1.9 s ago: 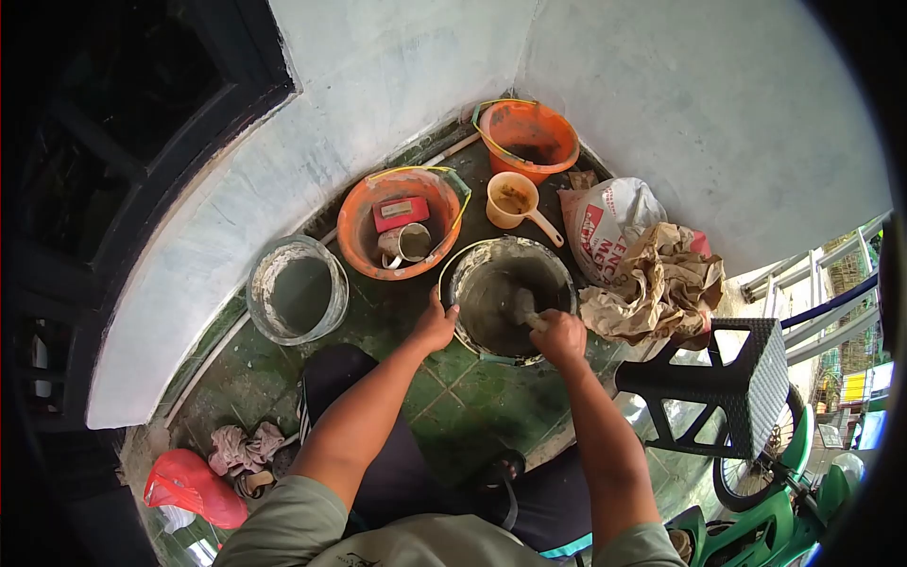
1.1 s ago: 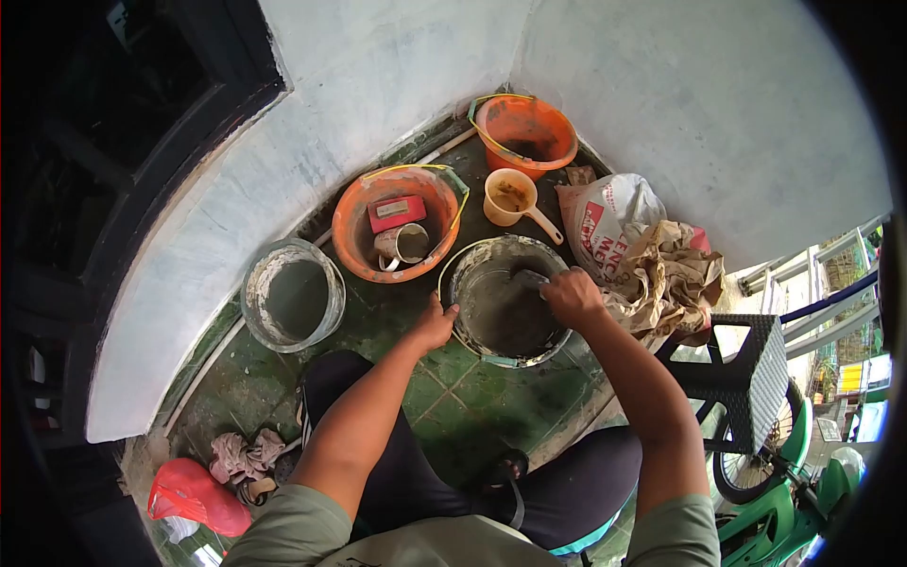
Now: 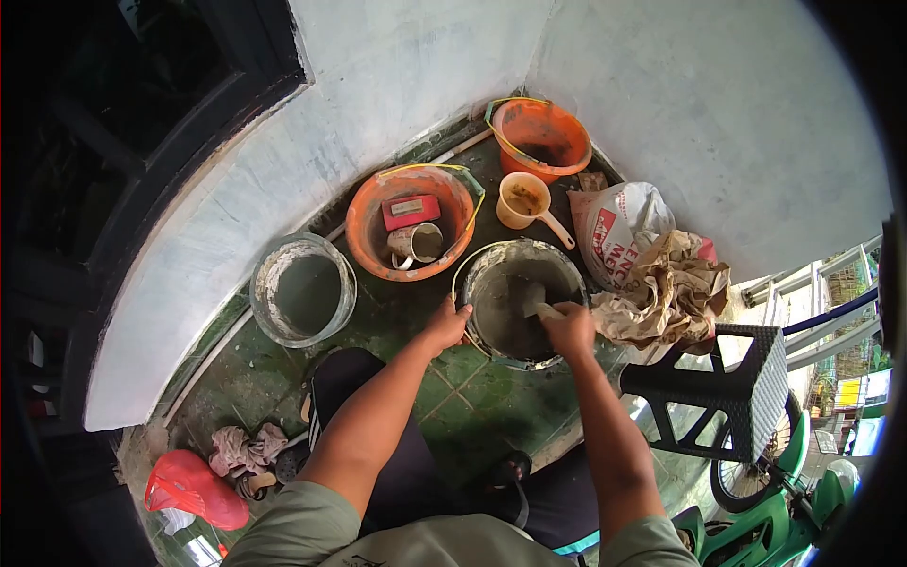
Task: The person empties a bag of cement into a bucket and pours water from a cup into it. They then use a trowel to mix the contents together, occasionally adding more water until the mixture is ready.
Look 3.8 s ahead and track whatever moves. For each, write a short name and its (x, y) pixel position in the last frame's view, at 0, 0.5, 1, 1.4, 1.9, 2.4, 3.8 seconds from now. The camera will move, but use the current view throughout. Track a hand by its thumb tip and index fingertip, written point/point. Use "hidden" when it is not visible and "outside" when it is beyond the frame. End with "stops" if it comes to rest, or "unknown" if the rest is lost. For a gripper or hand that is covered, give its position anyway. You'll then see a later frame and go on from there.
small metal trowel: (537, 303) (550, 303) (546, 297) (532, 329) (528, 332) (526, 334) (512, 321)
right hand: (545, 319)/(555, 310) (553, 316)/(556, 315) (562, 319)/(562, 318) (555, 343)/(551, 345) (548, 345)/(547, 346) (544, 348)/(544, 346) (526, 339)/(523, 338)

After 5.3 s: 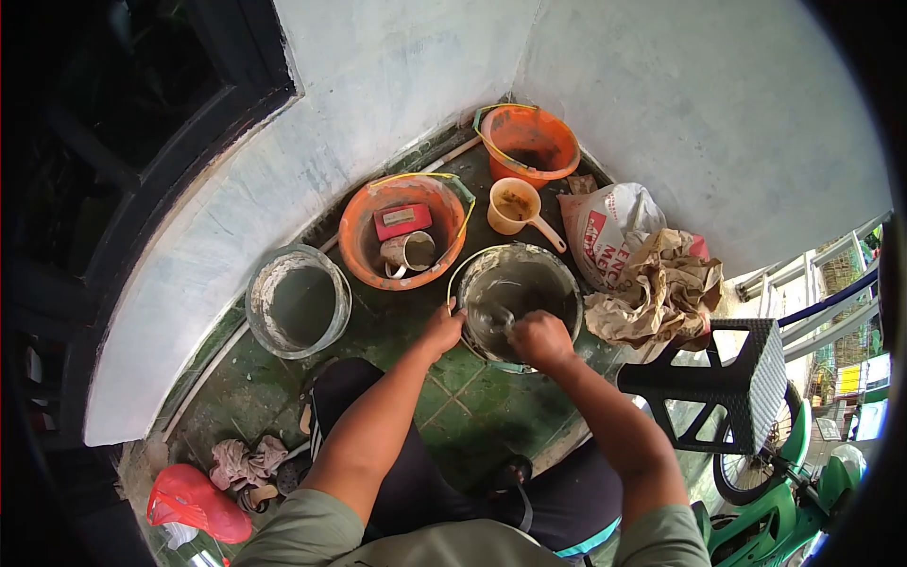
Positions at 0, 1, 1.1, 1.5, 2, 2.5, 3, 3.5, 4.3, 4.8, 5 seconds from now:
small metal trowel: (507, 322) (513, 307) (511, 331) (516, 306) (510, 307) (513, 308) (518, 307) (520, 308) (522, 332) (545, 293) (542, 305)
right hand: (515, 336)/(522, 336) (521, 320)/(529, 323) (523, 342)/(530, 342) (526, 315)/(533, 317) (519, 322)/(527, 323) (520, 318)/(527, 320) (526, 320)/(533, 319) (528, 323)/(535, 320) (546, 335)/(554, 334) (563, 306)/(568, 301) (561, 314)/(565, 310)

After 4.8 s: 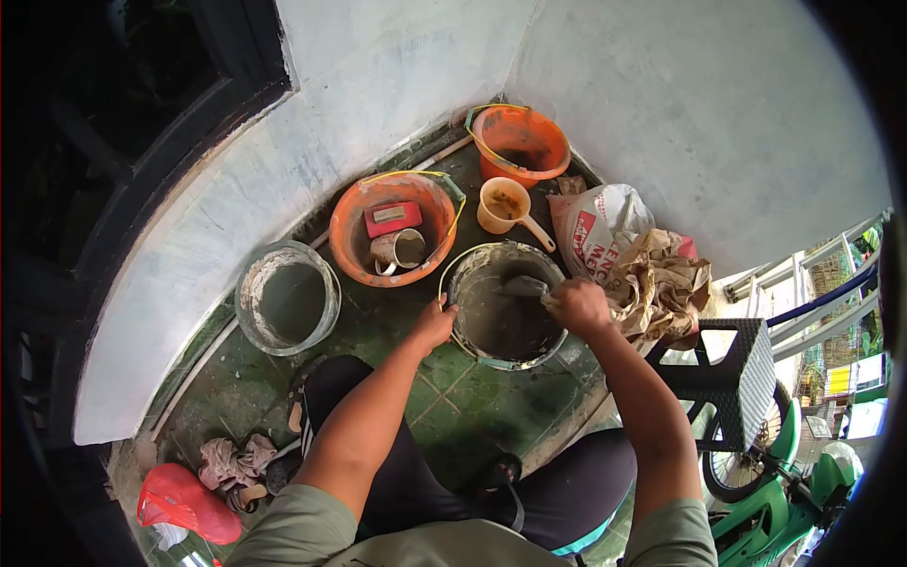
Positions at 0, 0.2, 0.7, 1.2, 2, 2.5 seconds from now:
small metal trowel: (534, 291) (532, 303) (511, 325) (535, 298) (500, 321) (511, 310)
right hand: (553, 304)/(557, 299) (551, 312)/(554, 308) (538, 322)/(542, 336) (541, 310)/(549, 307) (515, 332)/(522, 327) (525, 323)/(530, 320)

